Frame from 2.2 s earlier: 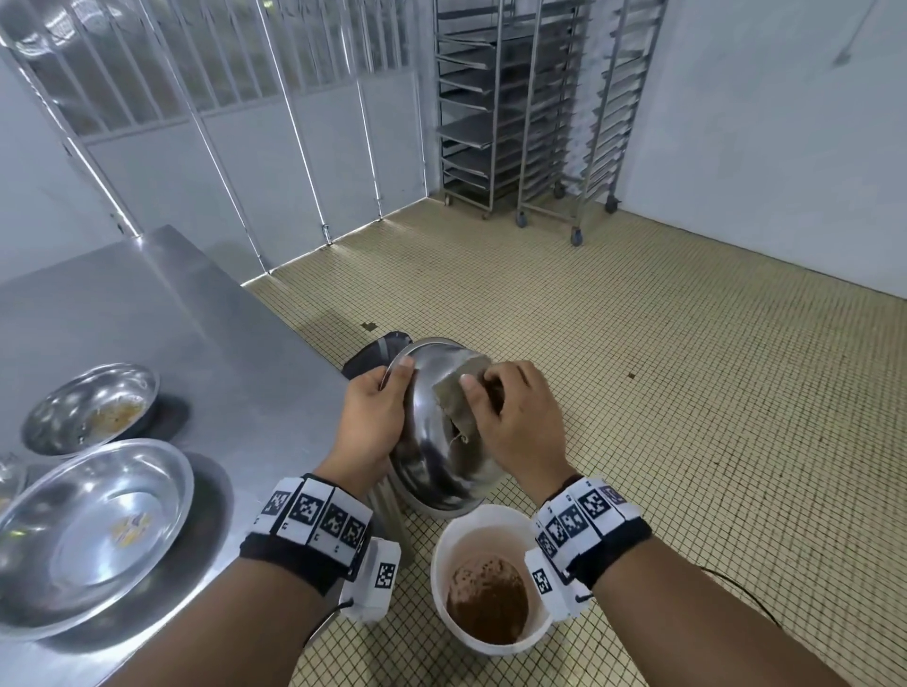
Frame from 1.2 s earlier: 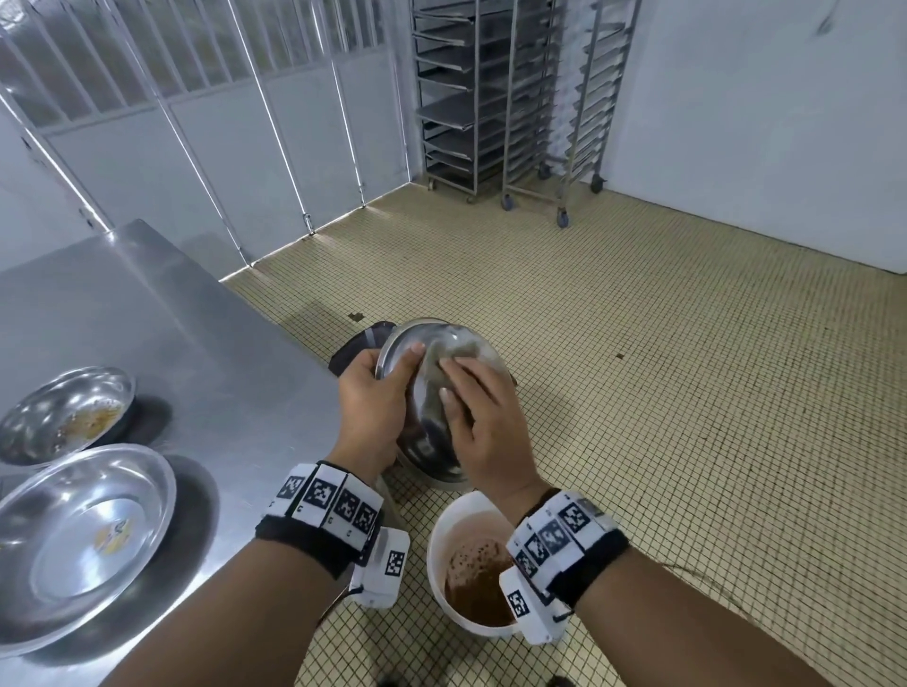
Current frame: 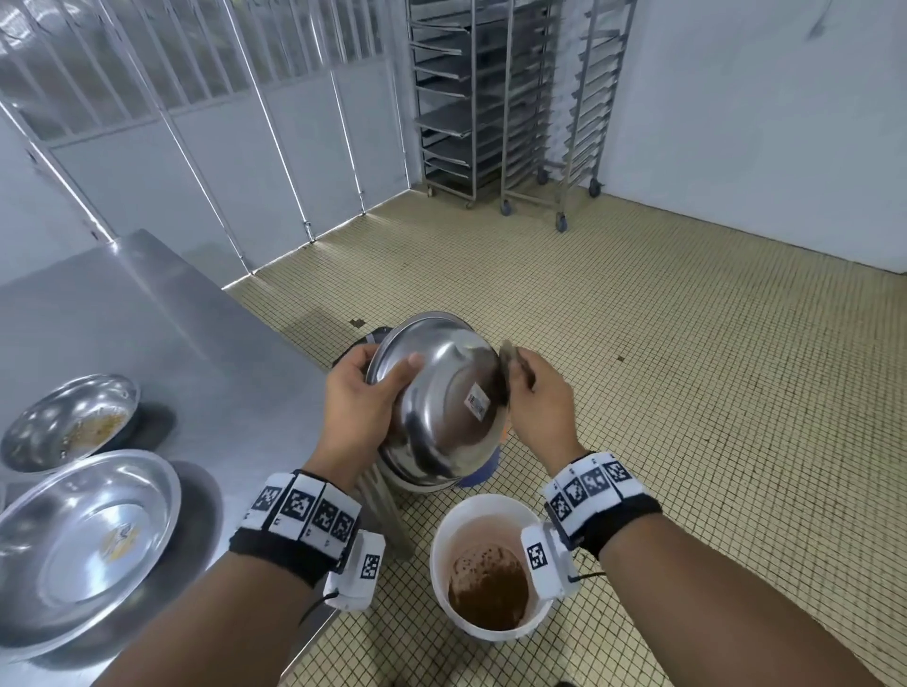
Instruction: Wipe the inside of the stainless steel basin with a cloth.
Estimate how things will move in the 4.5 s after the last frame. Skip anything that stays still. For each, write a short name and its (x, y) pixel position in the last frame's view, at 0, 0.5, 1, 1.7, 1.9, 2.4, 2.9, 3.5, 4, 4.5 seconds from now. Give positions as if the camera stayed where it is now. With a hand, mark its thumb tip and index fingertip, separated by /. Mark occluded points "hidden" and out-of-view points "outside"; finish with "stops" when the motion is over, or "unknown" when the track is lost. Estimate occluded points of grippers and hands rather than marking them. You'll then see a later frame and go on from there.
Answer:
stainless steel basin: (438, 401) (450, 417) (455, 404) (457, 410) (458, 417) (455, 408) (451, 400) (456, 399) (450, 394) (464, 379)
grey-brown cloth: (510, 365) (453, 341) (478, 324) (482, 310) (499, 320) (479, 337) (507, 336) (489, 349) (509, 354) (527, 340)
left hand: (417, 355)/(403, 354) (431, 369)/(416, 360) (430, 364)/(416, 349) (438, 359)/(427, 345) (440, 368)/(428, 351) (437, 355)/(423, 341) (396, 317)/(407, 332) (421, 318)/(419, 345) (403, 306)/(405, 332) (411, 298)/(419, 322)
right hand: (511, 349)/(501, 354) (467, 317)/(455, 318) (475, 310)/(481, 318) (473, 296)/(480, 263) (489, 300)/(491, 270) (480, 308)/(471, 298) (494, 302)/(482, 324) (481, 311)/(468, 316) (501, 308)/(480, 329) (517, 294)/(497, 314)

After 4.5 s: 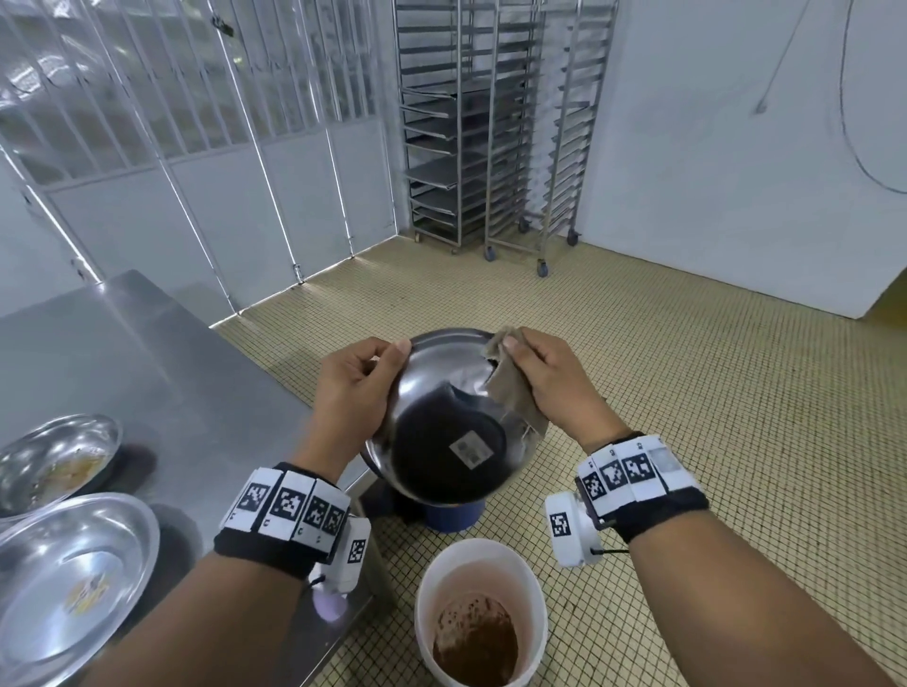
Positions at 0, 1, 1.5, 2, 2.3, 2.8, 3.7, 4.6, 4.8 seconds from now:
stainless steel basin: (453, 416) (459, 408) (449, 401) (441, 404) (444, 400) (444, 415) (441, 393) (438, 418) (428, 397)
grey-brown cloth: (512, 380) (500, 368) (497, 357) (501, 374) (499, 365) (484, 379) (490, 359) (468, 381) (493, 378)
left hand: (404, 340)/(411, 362) (423, 326)/(419, 355) (414, 320)/(413, 342) (386, 326)/(391, 351) (386, 323)/(391, 345) (411, 329)/(407, 356) (398, 311)/(398, 338) (415, 337)/(415, 360) (380, 323)/(384, 347)
right hand: (502, 337)/(484, 355) (491, 322)/(477, 342) (488, 321)/(481, 311) (501, 330)/(477, 343) (494, 318)/(472, 334) (483, 331)/(471, 350) (493, 312)/(474, 328) (465, 337)/(461, 356) (494, 334)/(472, 347)

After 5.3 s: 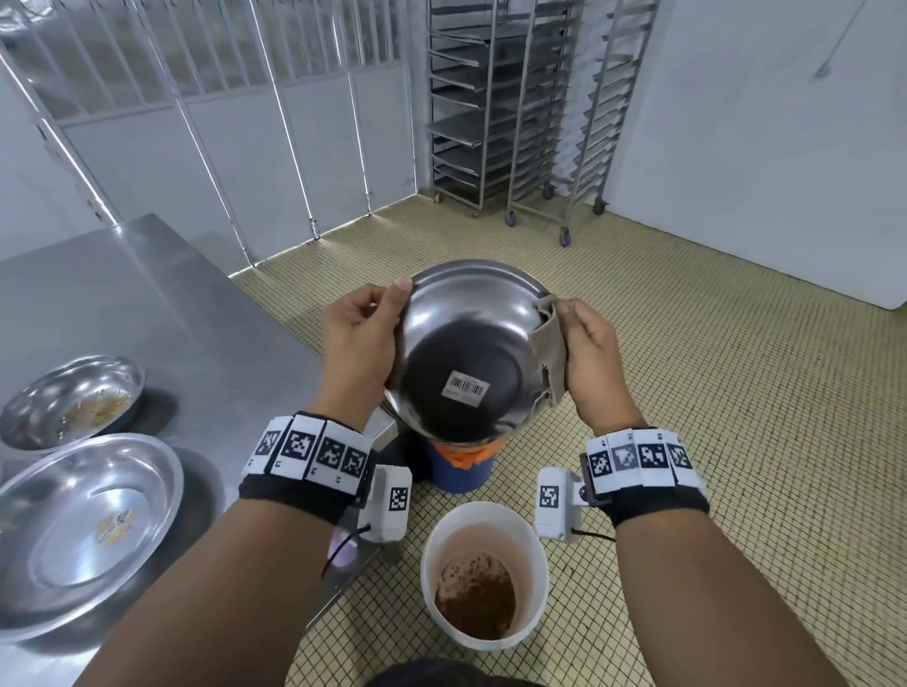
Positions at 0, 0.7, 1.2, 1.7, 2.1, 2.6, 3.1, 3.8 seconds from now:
stainless steel basin: (472, 353) (470, 366) (474, 378) (471, 388) (471, 383) (473, 377) (473, 380) (474, 350)
grey-brown cloth: (548, 351) (532, 343) (500, 340) (510, 358) (515, 350) (508, 341) (508, 345) (544, 335)
left hand: (404, 278)/(408, 309) (433, 283)/(434, 311) (442, 299)/(443, 322) (447, 308)/(444, 330) (443, 301)/(442, 329) (436, 297)/(436, 322) (455, 295)/(449, 321) (412, 271)/(416, 307)
right hand: (560, 302)/(532, 305) (537, 297)/(517, 310) (498, 293)/(497, 313) (510, 309)/(505, 330) (518, 304)/(504, 323) (513, 294)/(506, 315) (512, 301)/(516, 329) (551, 282)/(525, 293)

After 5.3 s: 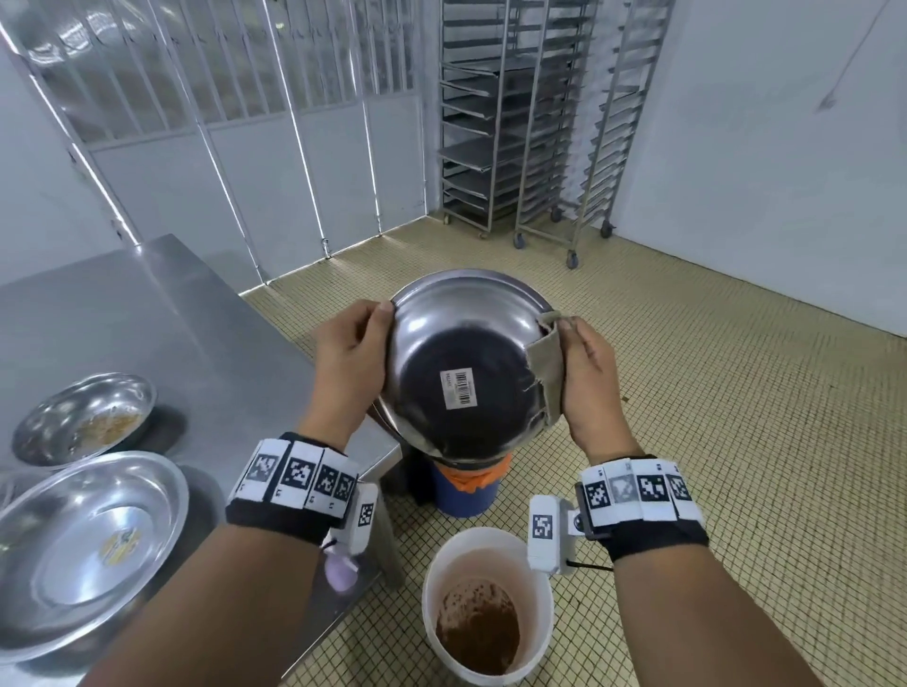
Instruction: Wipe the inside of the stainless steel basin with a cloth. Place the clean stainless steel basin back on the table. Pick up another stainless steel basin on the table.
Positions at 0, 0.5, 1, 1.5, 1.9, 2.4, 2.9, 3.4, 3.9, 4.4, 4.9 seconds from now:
stainless steel basin: (465, 367) (436, 377) (306, 415) (190, 429) (196, 420) (244, 415) (243, 399) stops
grey-brown cloth: (547, 368) (468, 368) (336, 432) (280, 405) (272, 402) (305, 405) (299, 389) (199, 345) (163, 403) (127, 359) (206, 351)
small stainless steel basin: (84, 419) (84, 419) (84, 419) (84, 419) (84, 419) (84, 419) (84, 419) (84, 419) (94, 421) (52, 380) (133, 358)
left hand: (390, 300)/(402, 327) (349, 315)/(346, 345) (251, 443)/(244, 442) (104, 458)/(97, 459) (125, 453)/(120, 436) (175, 431)/(174, 424) (176, 413)/(176, 412) (102, 404)/(89, 410) (30, 439)/(18, 444) outside (67, 379)/(71, 347)
right hand: (558, 319)/(529, 323) (473, 319)/(479, 345) (333, 380)/(348, 405) (268, 365)/(280, 376) (262, 364)/(272, 373) (295, 377)/(305, 386) (287, 363)/(300, 367) (179, 320)/(193, 332) (133, 379)/(148, 387) (107, 336)/(116, 347) (193, 323)/(204, 336)

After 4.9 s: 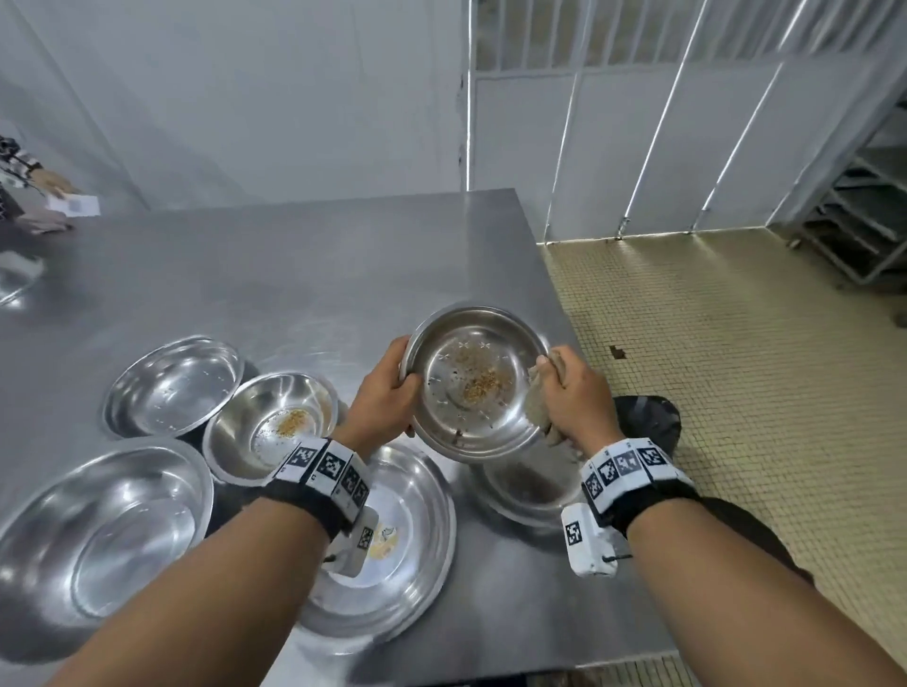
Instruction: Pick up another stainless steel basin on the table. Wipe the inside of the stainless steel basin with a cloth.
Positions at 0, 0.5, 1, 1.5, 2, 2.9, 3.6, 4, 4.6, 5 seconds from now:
grey-brown cloth: (540, 398) (717, 667) outside outside outside outside outside outside outside outside
small stainless steel basin: (476, 381) (642, 590) outside outside outside outside outside outside outside outside
left hand: (416, 374)/(433, 343) (573, 528)/(602, 499) outside outside outside outside outside outside outside outside
right hand: (542, 359)/(544, 378) (744, 613)/(735, 640) outside outside outside outside outside outside outside outside

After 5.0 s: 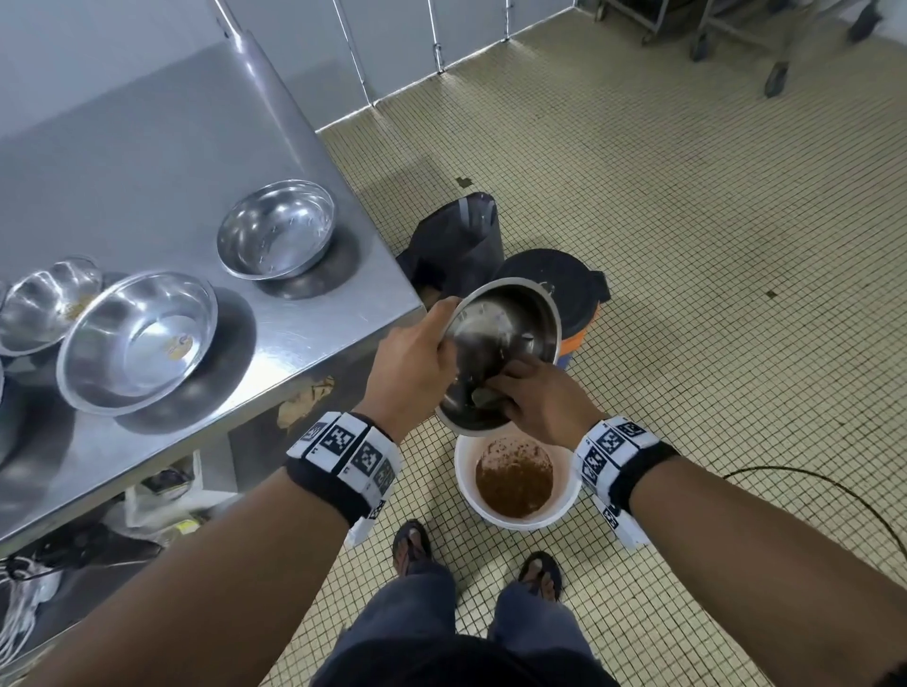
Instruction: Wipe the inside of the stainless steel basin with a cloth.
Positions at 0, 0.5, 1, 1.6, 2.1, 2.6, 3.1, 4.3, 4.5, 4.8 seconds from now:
grey-brown cloth: (489, 395) (532, 424) (493, 356) (492, 377) (482, 390) (514, 435) (484, 401) (541, 411) (530, 368) (478, 361)
small stainless steel basin: (496, 356) (483, 353) (506, 359) (503, 359) (495, 357) (476, 357) (496, 354) (472, 356) (472, 359) (478, 348)
left hand: (447, 328)/(458, 298) (433, 328)/(443, 303) (454, 326)/(466, 301) (453, 330)/(465, 303) (438, 326)/(454, 302) (426, 335)/(435, 310) (439, 331)/(446, 301) (421, 332)/(425, 306) (417, 337)/(425, 311) (419, 331)/(426, 300)
right hand: (503, 406)/(488, 393) (528, 423)/(514, 428) (490, 353)/(490, 327) (503, 379)/(502, 352) (506, 411)/(497, 387) (500, 425)/(500, 431) (489, 411)/(476, 401) (526, 398)/(528, 407) (520, 349)/(517, 340) (491, 388)/(485, 378)

